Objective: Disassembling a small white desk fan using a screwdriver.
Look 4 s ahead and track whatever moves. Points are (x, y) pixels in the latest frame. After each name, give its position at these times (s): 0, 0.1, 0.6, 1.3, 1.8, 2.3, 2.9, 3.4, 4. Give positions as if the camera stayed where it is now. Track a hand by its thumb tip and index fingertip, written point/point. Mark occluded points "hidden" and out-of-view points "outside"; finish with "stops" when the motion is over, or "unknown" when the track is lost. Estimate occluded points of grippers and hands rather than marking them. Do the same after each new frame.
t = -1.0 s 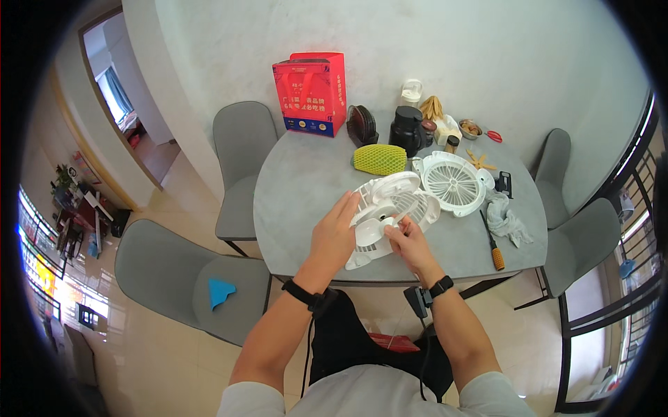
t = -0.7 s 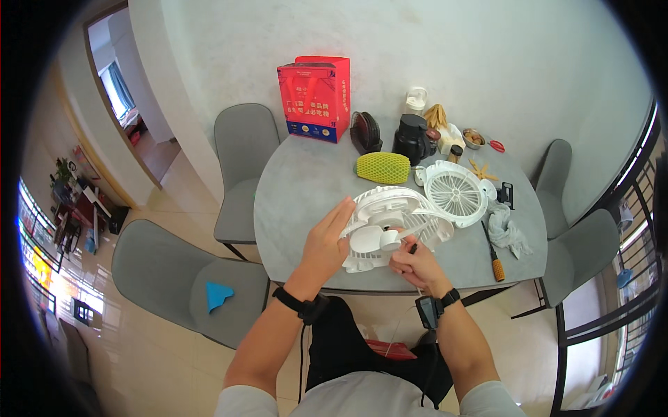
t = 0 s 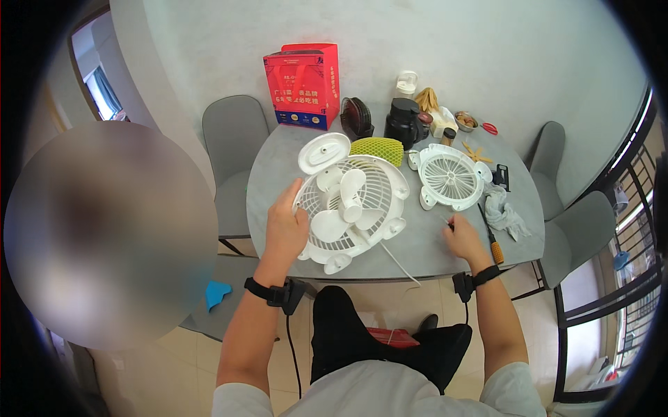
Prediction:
white desk fan body: (350, 206) (349, 208) (368, 211) (354, 215) (349, 221) (380, 223) (388, 225) (378, 214) (339, 211)
white three-blade fan propeller: (350, 212) (349, 215) (355, 214) (340, 222) (331, 226) (363, 228) (375, 225) (399, 249) (476, 183)
left hand: (298, 210)/(298, 182) (299, 212)/(299, 182) (318, 219)/(328, 190) (303, 221)/(311, 188) (307, 218)/(315, 189) (334, 219)/(348, 189) (343, 216)/(361, 191) (332, 210)/(345, 183) (291, 224)/(296, 209)
right hand: (448, 228)/(450, 222) (448, 232)/(448, 223) (359, 245)/(348, 228) (325, 209)/(322, 204) (363, 231)/(350, 215) (384, 242)/(375, 228) (388, 246)/(385, 234) (411, 266)/(417, 250) (474, 182)/(471, 183)

